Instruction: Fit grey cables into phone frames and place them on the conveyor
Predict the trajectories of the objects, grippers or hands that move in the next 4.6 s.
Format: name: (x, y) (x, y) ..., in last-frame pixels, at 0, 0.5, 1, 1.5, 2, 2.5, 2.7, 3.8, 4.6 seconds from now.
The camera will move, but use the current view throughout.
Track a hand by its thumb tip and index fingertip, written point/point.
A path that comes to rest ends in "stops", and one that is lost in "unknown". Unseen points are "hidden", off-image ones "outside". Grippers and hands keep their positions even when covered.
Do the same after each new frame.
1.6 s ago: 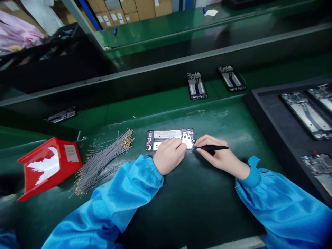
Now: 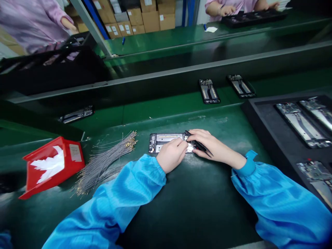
black tweezers: (199, 145) (199, 144) (195, 143) (194, 141) (192, 140) (188, 140) (188, 141) (194, 116) (193, 131)
black and silver phone frame: (172, 143) (172, 143) (172, 143) (172, 143) (172, 143) (172, 143) (172, 143) (173, 142) (168, 97)
black and silver phone frame: (209, 91) (209, 91) (209, 91) (209, 91) (209, 91) (209, 91) (209, 91) (209, 91) (236, 83)
left hand: (186, 148)/(186, 149) (185, 155)/(191, 154) (181, 154)/(187, 153) (178, 154)/(185, 154) (177, 153)/(184, 153) (177, 154)/(183, 156) (177, 152)/(181, 154) (176, 154)/(180, 149) (152, 139)/(155, 130)
right hand: (195, 150)/(187, 141) (195, 149)/(186, 140) (196, 149)/(186, 140) (192, 149)/(186, 140) (188, 148)/(184, 138) (187, 149)/(182, 137) (185, 149)/(180, 139) (189, 122)/(189, 114) (230, 85)/(243, 81)

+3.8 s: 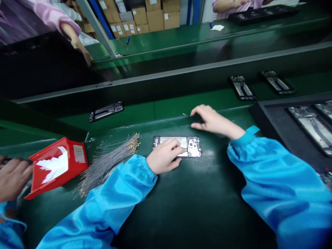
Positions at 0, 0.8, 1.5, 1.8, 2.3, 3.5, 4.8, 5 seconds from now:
black tweezers: (198, 119) (197, 134) (196, 146) (190, 151) (189, 137) (185, 145) (204, 145) (204, 145)
black and silver phone frame: (177, 147) (174, 100) stops
black and silver phone frame: (243, 88) (243, 84) (203, 117) (195, 138) (195, 138) (195, 138) (166, 139) (167, 139)
thin grey cable: hidden hidden hidden (171, 141) (173, 141) (174, 143) (185, 149) (185, 150)
left hand: (179, 158)/(184, 152) (155, 141)/(158, 132) (162, 146)/(161, 148) (167, 143)/(168, 144) (171, 144)/(170, 147) (172, 145)/(170, 149) (179, 150)/(177, 152) (181, 150)/(179, 152)
right hand: (194, 125)/(193, 116) (237, 86)/(251, 82) (191, 139)/(192, 135) (181, 147)/(177, 147) (181, 140)/(179, 138) (179, 146)/(176, 148) (193, 148)/(192, 148) (193, 149)/(192, 149)

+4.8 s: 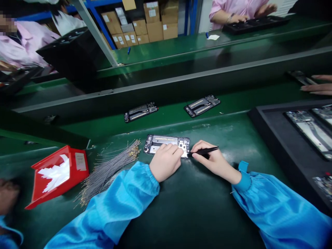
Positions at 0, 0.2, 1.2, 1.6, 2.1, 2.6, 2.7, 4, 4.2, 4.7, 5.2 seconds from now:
black tweezers: (204, 151) (204, 151) (198, 159) (203, 141) (195, 148) (194, 147) (193, 146) (190, 145) (189, 145) (186, 145) (186, 146)
thin grey cable: (186, 155) (186, 156) (185, 157) (187, 153) (186, 154) (187, 155) (186, 155) (182, 155) (182, 156) (180, 155) (179, 155)
left hand: (180, 156)/(178, 158) (182, 156)/(180, 158) (181, 157)/(179, 159) (185, 154)/(183, 156) (185, 153)/(186, 154) (185, 159)/(188, 158) (185, 159)/(188, 158) (176, 156)/(182, 157) (176, 156)/(181, 157) (176, 156)/(179, 159) (174, 152)/(176, 155)
right hand: (194, 154)/(193, 154) (194, 155)/(193, 155) (190, 160)/(188, 162) (194, 144)/(188, 141) (191, 152)/(184, 146) (191, 152)/(184, 145) (192, 151)/(183, 144) (189, 151)/(182, 143) (186, 152)/(181, 142) (183, 152)/(181, 141) (179, 153)/(179, 143)

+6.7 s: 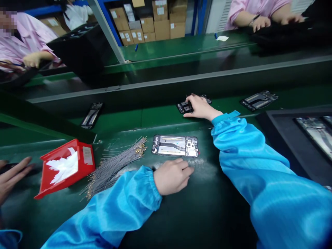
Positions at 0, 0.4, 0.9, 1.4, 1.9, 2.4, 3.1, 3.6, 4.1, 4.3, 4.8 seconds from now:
black tweezers: (189, 107) (192, 112) (195, 119) (200, 127) (194, 144) (194, 143) (192, 142) (191, 145) (187, 153) (219, 138) (217, 148)
black and silver phone frame: (175, 146) (173, 137) (168, 114) stops
black and silver phone frame: (193, 104) (196, 102) (202, 105) (195, 124) (199, 148) (200, 147) (200, 147) (200, 147) (200, 147) (200, 148) (178, 148)
thin grey cable: hidden hidden hidden hidden (177, 148) (177, 148) (177, 148) (177, 148) (177, 147) (171, 149) (154, 151)
left hand: (188, 176)/(191, 171) (184, 157)/(189, 148) (158, 135)/(158, 127) (143, 140)/(143, 143) (175, 150)/(175, 151) (175, 150)/(174, 152) (174, 150)/(174, 152) (175, 150)/(174, 153) (174, 151)/(173, 153) (168, 150)/(170, 150) (183, 165)/(179, 166)
right hand: (185, 115)/(186, 103) (189, 110)/(191, 97) (196, 110)/(199, 101) (192, 133)/(191, 123) (188, 146)/(182, 143) (184, 145)/(184, 146) (185, 144)/(184, 146) (184, 147)/(183, 148) (181, 153)/(179, 156) (205, 142)/(203, 143) (207, 148)/(205, 149)

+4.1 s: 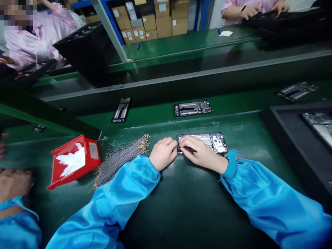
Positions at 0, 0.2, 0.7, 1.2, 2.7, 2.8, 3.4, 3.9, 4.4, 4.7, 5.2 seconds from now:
black tweezers: (189, 149) (221, 134) (219, 144) (218, 148) (209, 146) (205, 151) (205, 152) (205, 151) (203, 151) (204, 151) (201, 150)
black and silver phone frame: (202, 144) (202, 144) (180, 144) stops
thin grey cable: (179, 144) (173, 145) (157, 147) (197, 154) (195, 154) (194, 155) (194, 155) (194, 155) (193, 155) (192, 155) (190, 155)
left hand: (176, 147)/(175, 149) (171, 147)/(172, 147) (185, 161)/(182, 162) (192, 156)/(189, 158) (192, 153)/(190, 155) (192, 152)/(190, 154) (192, 152)/(191, 154) (193, 158)/(195, 158) (190, 157)/(193, 157) (184, 155)/(190, 157) (183, 155)/(189, 157)
right hand: (183, 149)/(181, 152) (207, 138)/(205, 139) (209, 144)/(207, 146) (206, 150)/(209, 151) (204, 148)/(198, 144) (200, 153)/(194, 148) (200, 153)/(196, 150) (201, 153)/(198, 149) (200, 153)/(196, 148) stops

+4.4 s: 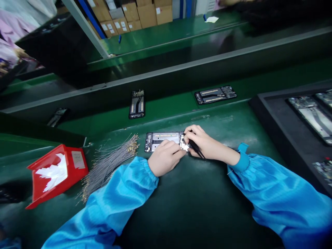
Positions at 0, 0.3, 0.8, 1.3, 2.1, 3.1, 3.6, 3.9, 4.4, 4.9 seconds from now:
black tweezers: (195, 146) (196, 146) (193, 145) (192, 148) (190, 149) (181, 151) (188, 152) (186, 153) (191, 123) (181, 166)
black and silver phone frame: (169, 142) (169, 142) (169, 142) (169, 142) (169, 142) (169, 142) (170, 143) (172, 142) (177, 101) (177, 101)
black and silver phone frame: (137, 104) (137, 104) (137, 104) (137, 104) (137, 104) (137, 104) (137, 104) (158, 92) (152, 102) (176, 153)
thin grey cable: (185, 151) (184, 151) (182, 152) (179, 152) (177, 152) hidden hidden hidden hidden hidden
left hand: (182, 154)/(185, 153) (175, 153)/(182, 153) (175, 153)/(182, 153) (174, 152)/(179, 154) (173, 150)/(176, 152) (173, 152)/(176, 156) (178, 119)/(175, 112) (175, 110)/(172, 106) (155, 123)/(157, 115) (151, 171)/(154, 162)
right hand: (192, 149)/(188, 144) (189, 149)/(188, 144) (190, 148)/(187, 143) (183, 148)/(187, 143) (180, 149)/(185, 143) (181, 149)/(179, 144) (178, 152)/(184, 143) (178, 155)/(180, 143) (189, 114)/(189, 117) (174, 162)/(178, 154)

